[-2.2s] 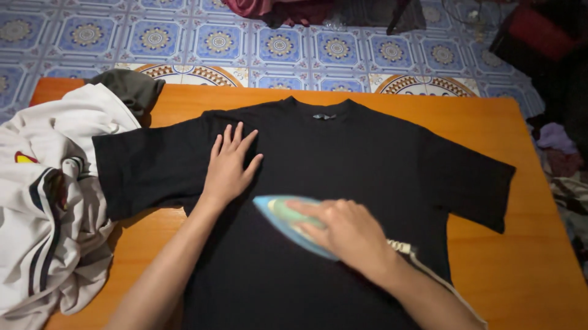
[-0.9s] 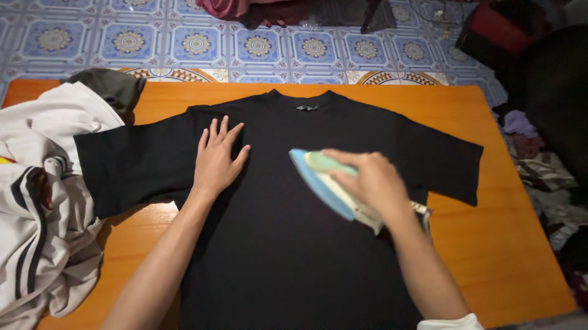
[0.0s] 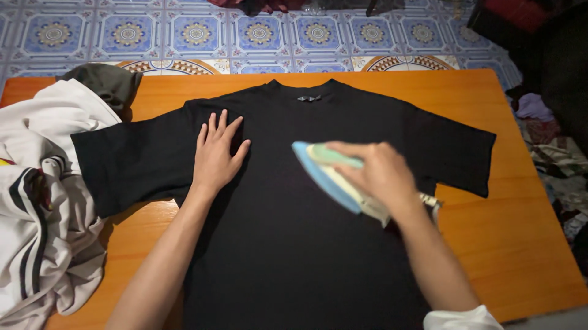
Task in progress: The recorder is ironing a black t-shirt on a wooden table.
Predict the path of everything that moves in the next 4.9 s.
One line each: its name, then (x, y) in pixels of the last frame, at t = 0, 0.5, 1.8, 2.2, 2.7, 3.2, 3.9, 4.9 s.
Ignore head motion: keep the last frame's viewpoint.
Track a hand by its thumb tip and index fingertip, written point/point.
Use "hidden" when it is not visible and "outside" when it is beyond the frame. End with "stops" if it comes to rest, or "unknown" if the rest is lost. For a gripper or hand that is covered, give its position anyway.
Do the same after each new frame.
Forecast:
blue and cream iron with green handle: (347, 180) (355, 175) (306, 221) (349, 178) (324, 204) (342, 182) (312, 222) (310, 215)
right hand: (337, 170)/(330, 150) (347, 165)/(342, 140) (299, 225)/(282, 204) (342, 168)/(337, 144) (315, 204)/(301, 180) (331, 172)/(325, 149) (298, 226)/(281, 206) (300, 219)/(281, 197)

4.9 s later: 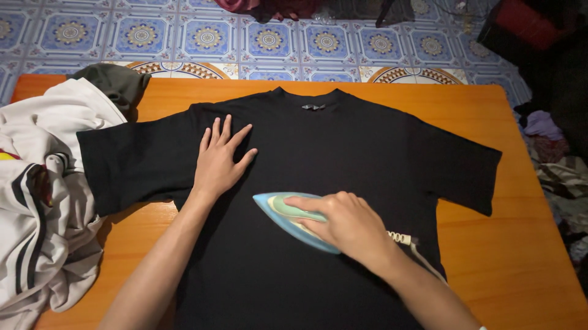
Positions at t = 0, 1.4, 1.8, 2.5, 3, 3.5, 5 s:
blue and cream iron with green handle: (315, 221) (334, 201) (331, 205) (337, 199) (319, 219) (332, 205) (350, 189)
right hand: (305, 224)/(287, 202) (324, 194)/(315, 171) (323, 204)/(309, 180) (329, 192)/(317, 168) (312, 224)/(294, 202) (327, 200)/(311, 177) (345, 182)/(334, 155)

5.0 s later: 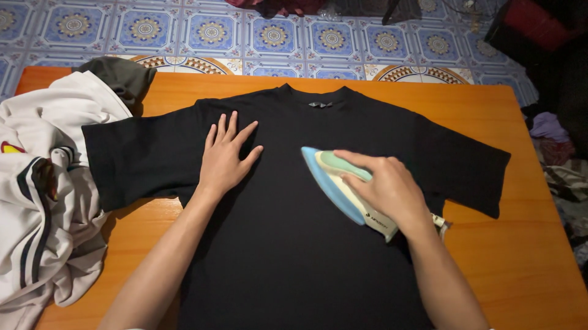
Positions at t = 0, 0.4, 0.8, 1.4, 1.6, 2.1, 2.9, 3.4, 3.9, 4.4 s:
blue and cream iron with green handle: (353, 189) (319, 229) (313, 239) (335, 210) (328, 223) (349, 195) (318, 233) (363, 183) (336, 205) (342, 198)
right hand: (348, 181)/(338, 155) (310, 235)/(291, 216) (307, 250)/(282, 229) (329, 211)/(313, 189) (318, 230)/(298, 209) (346, 188)/(334, 163) (307, 241)/(287, 217) (356, 172)/(351, 146) (330, 205)/(317, 179) (336, 194)/(326, 167)

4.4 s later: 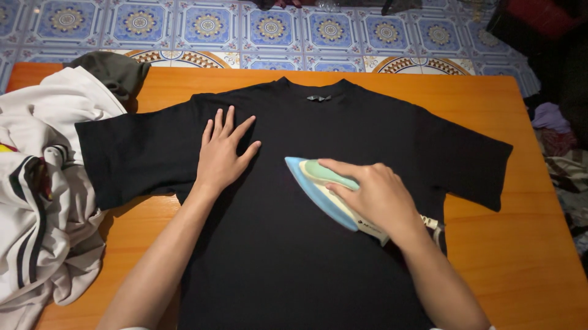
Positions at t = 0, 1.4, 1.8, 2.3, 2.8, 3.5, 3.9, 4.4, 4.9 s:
blue and cream iron with green handle: (340, 196) (342, 194) (317, 225) (338, 196) (332, 204) (327, 209) (327, 212) (309, 237) (307, 243)
right hand: (334, 192)/(324, 165) (333, 187)/(323, 159) (304, 231)/(286, 209) (329, 190)/(319, 165) (322, 203)/(308, 179) (321, 207)/(305, 183) (318, 214)/(301, 191) (301, 251)/(279, 232) (299, 258)/(274, 238)

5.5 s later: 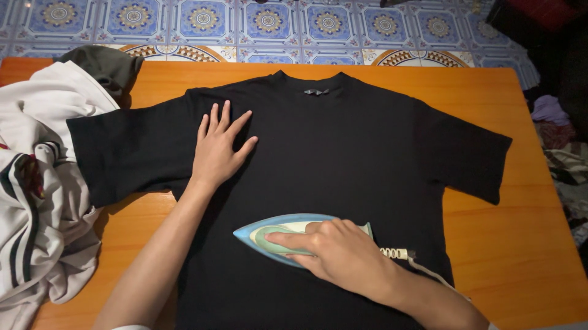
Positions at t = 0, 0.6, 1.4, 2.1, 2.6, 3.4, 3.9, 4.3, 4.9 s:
blue and cream iron with green handle: (304, 242) (303, 242) (356, 176) (316, 220) (347, 185) (324, 209) (340, 191) (323, 213) (325, 207)
right hand: (297, 257)/(271, 237) (294, 255)/(270, 236) (349, 168)/(344, 140) (308, 224)/(290, 206) (339, 177)/(326, 152) (319, 208)/(303, 187) (333, 186)/(324, 159) (315, 214)/(298, 191) (317, 206)/(301, 185)

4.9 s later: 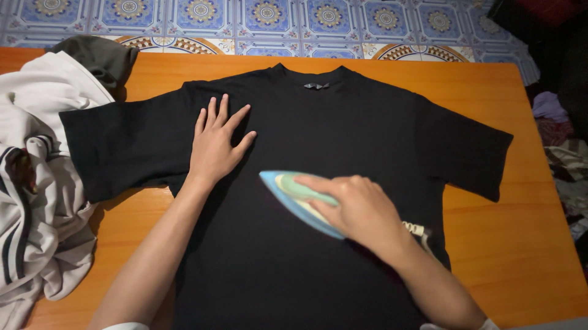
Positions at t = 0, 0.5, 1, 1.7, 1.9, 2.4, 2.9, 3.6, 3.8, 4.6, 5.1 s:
blue and cream iron with green handle: (322, 204) (335, 191) (324, 203) (314, 215) (320, 204) (308, 223) (328, 187) (351, 171) (321, 203) (348, 176) (315, 213)
right hand: (314, 203)/(298, 182) (328, 186)/(317, 159) (317, 204)/(298, 184) (306, 215)/(287, 197) (312, 205)/(296, 180) (298, 234)/(276, 213) (321, 182)/(307, 160) (341, 165)/(331, 138) (306, 203)/(288, 182) (340, 168)/(333, 138) (305, 219)/(289, 193)

